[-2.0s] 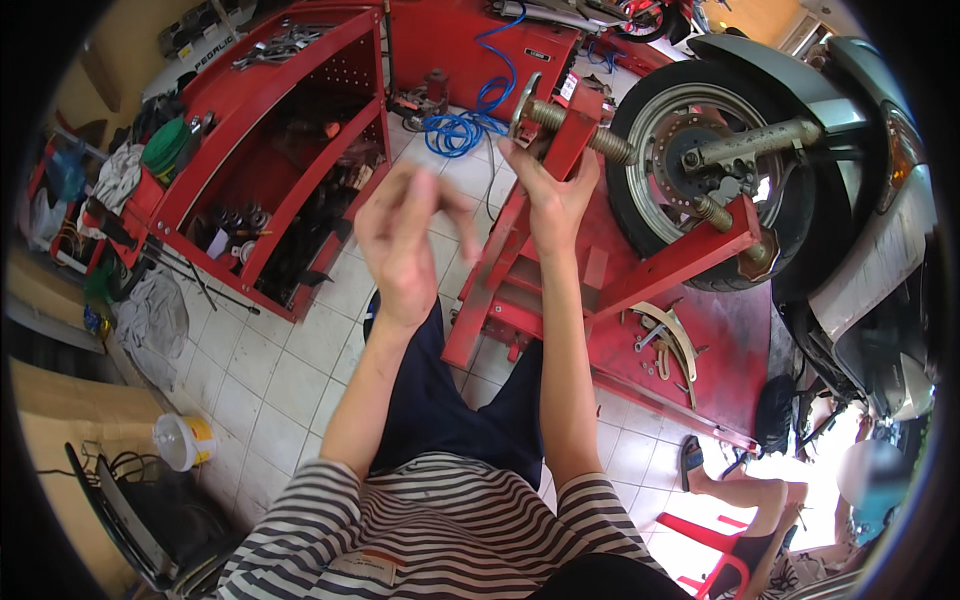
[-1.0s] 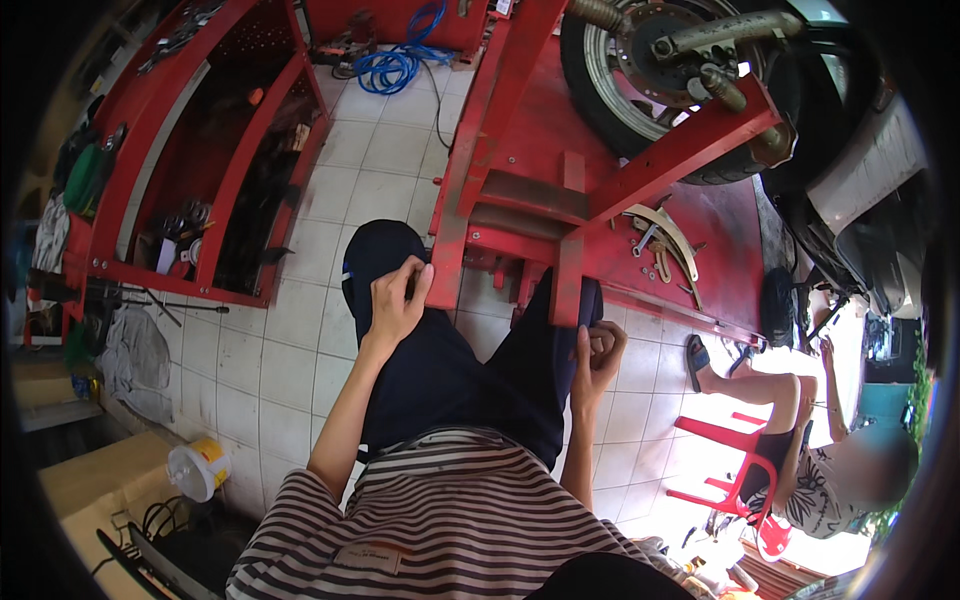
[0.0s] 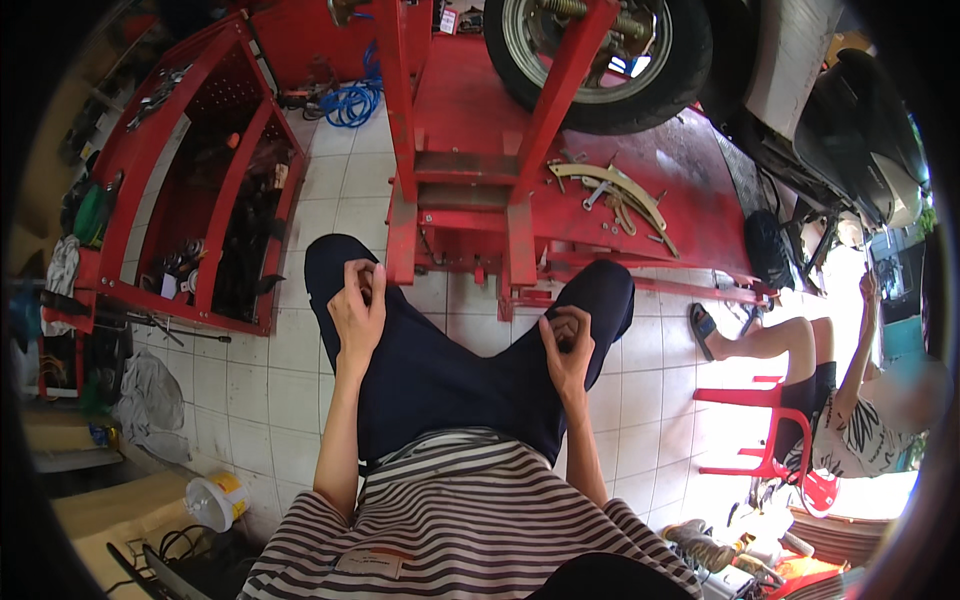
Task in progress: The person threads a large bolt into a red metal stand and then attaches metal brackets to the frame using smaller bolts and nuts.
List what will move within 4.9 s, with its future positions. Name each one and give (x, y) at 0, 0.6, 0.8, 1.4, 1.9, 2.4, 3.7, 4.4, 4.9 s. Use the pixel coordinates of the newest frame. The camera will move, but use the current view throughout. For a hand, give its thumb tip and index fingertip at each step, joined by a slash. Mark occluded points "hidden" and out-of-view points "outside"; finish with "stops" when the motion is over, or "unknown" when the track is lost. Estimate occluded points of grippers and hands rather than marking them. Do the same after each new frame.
long curved brass bracket: (621, 181) (621, 181) (621, 181) (621, 181) (636, 191) (641, 195) (472, 134) (437, 176) (438, 188)
silver combination wrench: (595, 195) (595, 195) (595, 195) (595, 195) (582, 205) (577, 202) (591, 200) stops
left hand: (379, 269)/(372, 273) (485, 275)/(473, 268) (582, 234)/(584, 211) (579, 239)/(584, 213) (597, 220)/(591, 205) (575, 230)/(571, 212) (426, 193)/(400, 133) (450, 177)/(445, 149) (442, 160)/(450, 177)
right hand: (542, 322)/(560, 311) (586, 256)/(596, 242) (623, 190)/(632, 182) (601, 219)/(597, 195) (587, 178)/(586, 162) (582, 187)/(579, 167) (692, 183)/(656, 142) (441, 305)/(440, 293) (422, 291)/(413, 285)

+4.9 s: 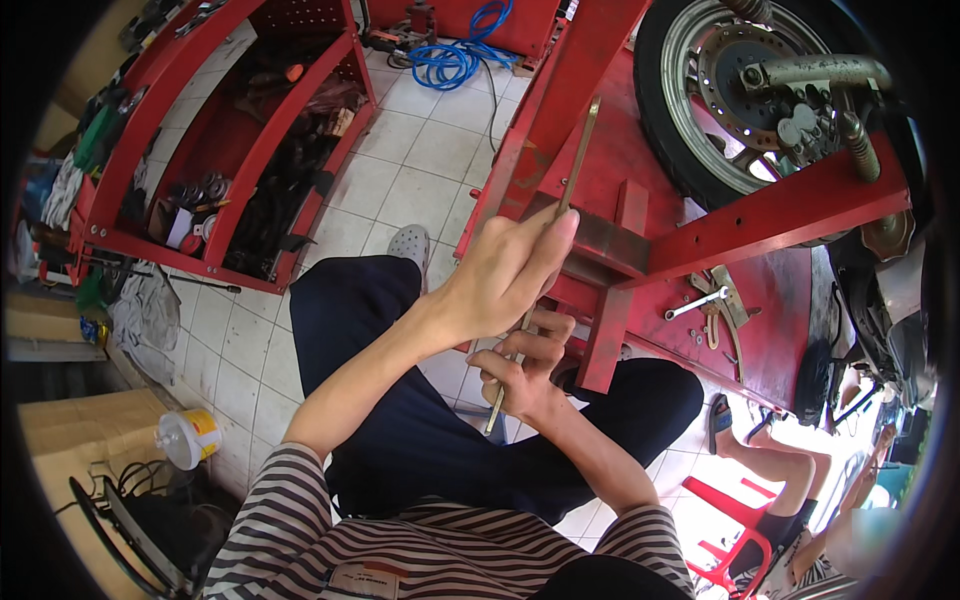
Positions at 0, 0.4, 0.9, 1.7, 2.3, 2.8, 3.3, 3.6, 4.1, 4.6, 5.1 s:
long curved brass bracket: (546, 262) (530, 272) (534, 281) (645, 334) (661, 330) (661, 318) stops
left hand: (567, 227)/(564, 244) (544, 221)/(544, 250) (558, 227)/(540, 272) (674, 308)/(672, 304) (694, 281)/(666, 319) (686, 258)/(662, 311) (687, 255)/(659, 316) (680, 253)/(657, 312) (686, 257)/(659, 319) (666, 253)/(645, 312) (659, 256)/(637, 316)
right hand: (474, 359)/(467, 359) (466, 367)/(463, 358) (484, 367)/(464, 370) (819, 268)/(843, 284) (779, 266)/(798, 270) (758, 241)/(781, 242) (698, 275)/(709, 264) (684, 265)/(694, 259) (732, 228)/(727, 219) (756, 259)/(748, 240) (751, 244)/(745, 222)

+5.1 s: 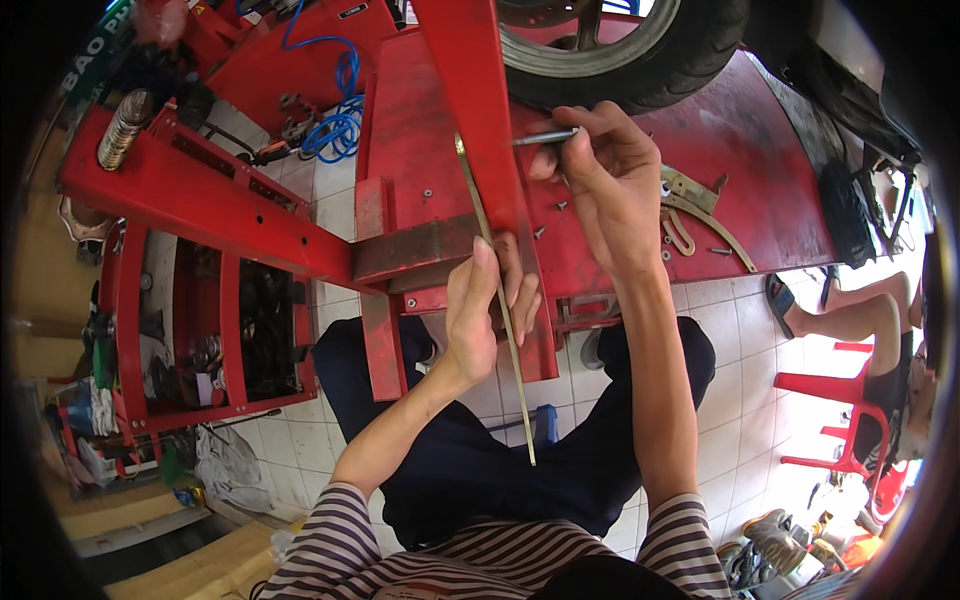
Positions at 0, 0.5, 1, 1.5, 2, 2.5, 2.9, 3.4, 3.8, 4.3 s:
long curved brass bracket: (501, 297) (502, 297) (501, 299) (513, 318) (506, 305) (508, 317) (510, 318) (509, 317) (505, 315) (496, 317)
left hand: (466, 235)/(506, 299) (464, 228)/(508, 292) (463, 219)/(505, 293) (470, 214)/(514, 287) (480, 219)/(514, 289) (490, 225)/(518, 290) (502, 221)/(514, 290) (498, 223)/(526, 285) (493, 221)/(508, 289) (477, 227)/(502, 294)
right hand: (564, 138)/(546, 118) (568, 122)/(558, 110) (541, 139)/(544, 128) (550, 110)/(547, 100) (562, 126)/(553, 93) (572, 121)/(556, 116) (582, 125)/(573, 128) (584, 124)/(569, 126) (577, 130)/(563, 127) (567, 129)/(565, 123)

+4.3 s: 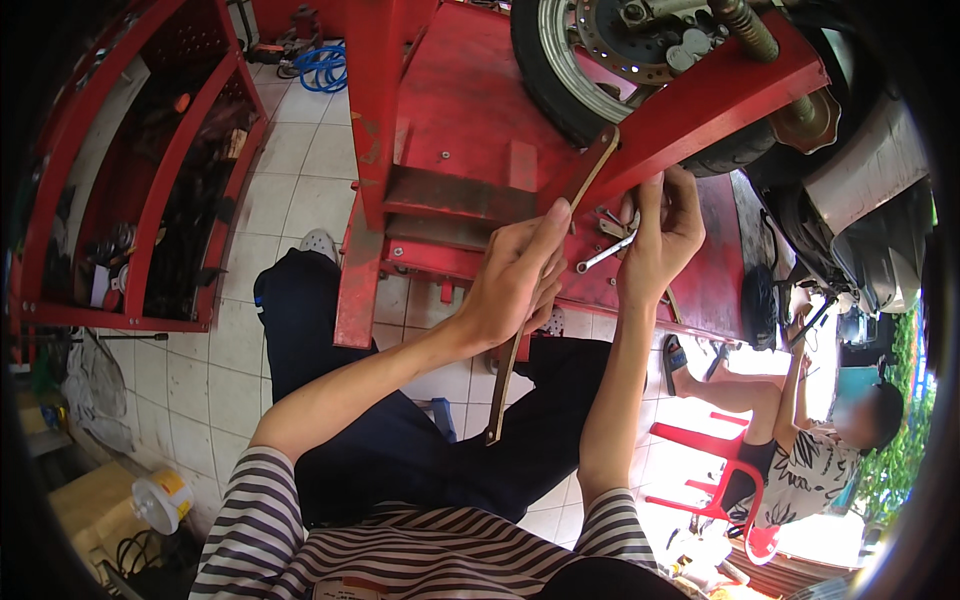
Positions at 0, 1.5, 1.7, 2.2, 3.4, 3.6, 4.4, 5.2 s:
long curved brass bracket: (533, 285) (508, 259) (513, 267) (523, 269) (526, 277) stops
left hand: (555, 203)/(538, 267) (539, 163)/(536, 228) (548, 174)/(542, 236) (550, 180)/(547, 242) (552, 189)/(552, 248) (554, 190)/(553, 249) (551, 188)/(551, 247) (546, 189)/(548, 261)
right hand: (648, 168)/(643, 162) (655, 168)/(647, 164) (656, 170)/(649, 170) (654, 166)/(639, 163) (665, 164)/(651, 173) (664, 167)/(651, 176) (670, 170)/(644, 177) (677, 182)/(630, 192)

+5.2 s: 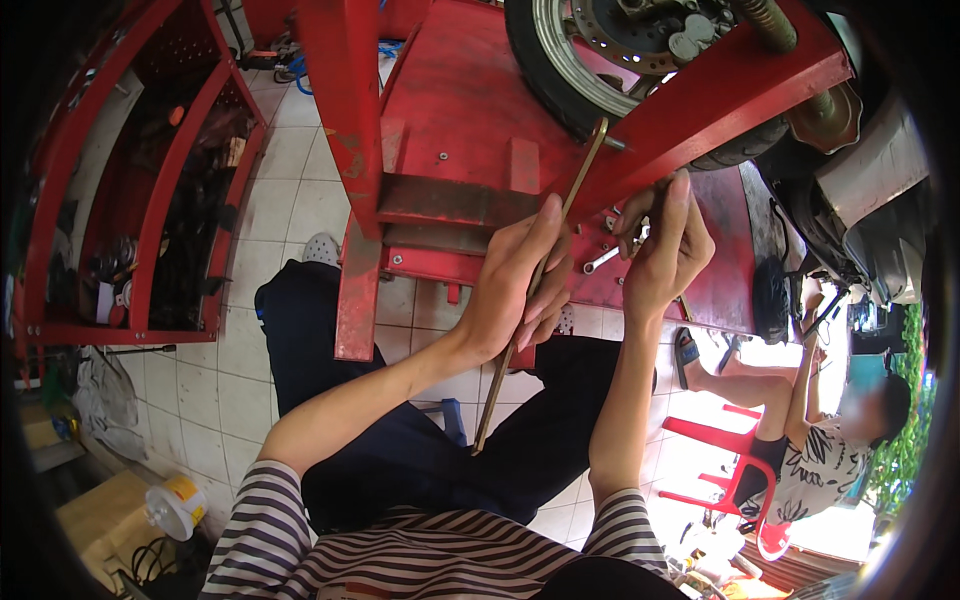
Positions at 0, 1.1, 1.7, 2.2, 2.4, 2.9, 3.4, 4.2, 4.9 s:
long curved brass bracket: (531, 285) (553, 290) (545, 288) (549, 290) (552, 294) (555, 290) (548, 288) (550, 296) hidden
small steel nut: hidden hidden hidden hidden hidden hidden (664, 298) (639, 286) (652, 276)
left hand: (545, 193)/(550, 269) (568, 210)/(569, 299) (565, 225)/(556, 240) (558, 243)/(556, 146) (560, 243)/(555, 144) (577, 240)/(568, 153) stops
right hand: (686, 180)/(636, 191) (604, 174)/(638, 179) (577, 172)/(637, 168) (570, 177)/(632, 157) (566, 177)/(631, 152) (633, 188)/(635, 150) (649, 200)/(656, 188) (633, 286)/(646, 282) (641, 271)/(655, 267)

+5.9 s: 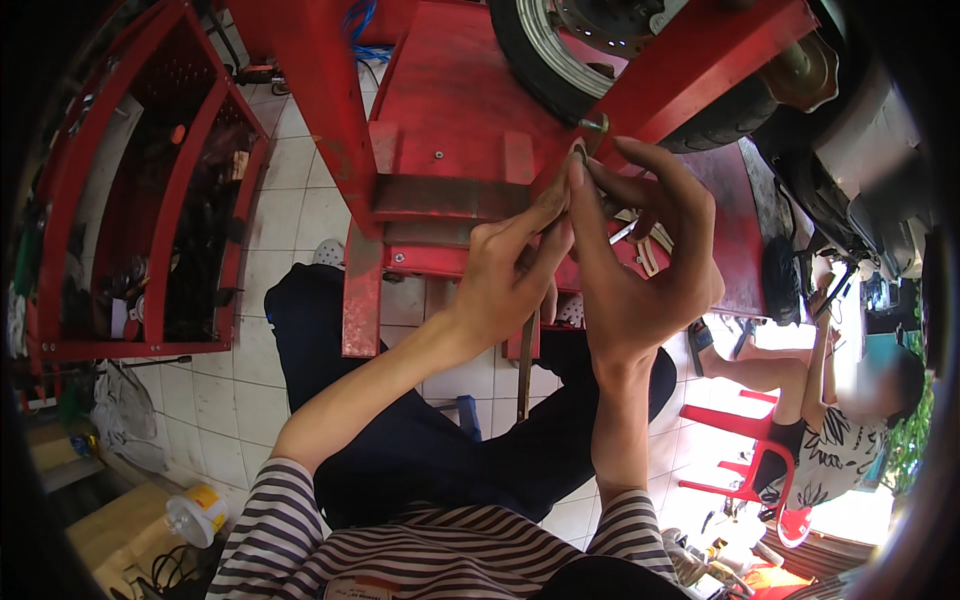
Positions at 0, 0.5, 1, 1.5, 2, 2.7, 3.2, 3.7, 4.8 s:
long curved brass bracket: (537, 285) (536, 290) (539, 296) (535, 290) (538, 275) (533, 275) (532, 268) (531, 266) (541, 259)
long steel bolt: (591, 124) (591, 124) (591, 124) (591, 124) (591, 124) (591, 124) (583, 126) (587, 125) (570, 117)
small steel nut: (579, 150) (561, 120) (575, 124) (586, 124) (583, 122) (593, 129) (587, 128) (591, 125) (578, 118)
left hand: (569, 235)/(573, 171) (564, 236)/(576, 179) (558, 245)/(574, 197) (559, 242)/(572, 186) (558, 242)/(570, 189) (568, 233)/(578, 197) (564, 234)/(571, 187) (563, 228)/(573, 184) (565, 221)/(560, 150)
right hand: (582, 174)/(633, 145) (585, 136)/(633, 115) (587, 133)/(619, 137) (589, 139)/(705, 160) (587, 141)/(702, 153) (592, 144)/(691, 103) (578, 139)/(659, 80) (574, 141)/(606, 62) (633, 226)/(641, 217)

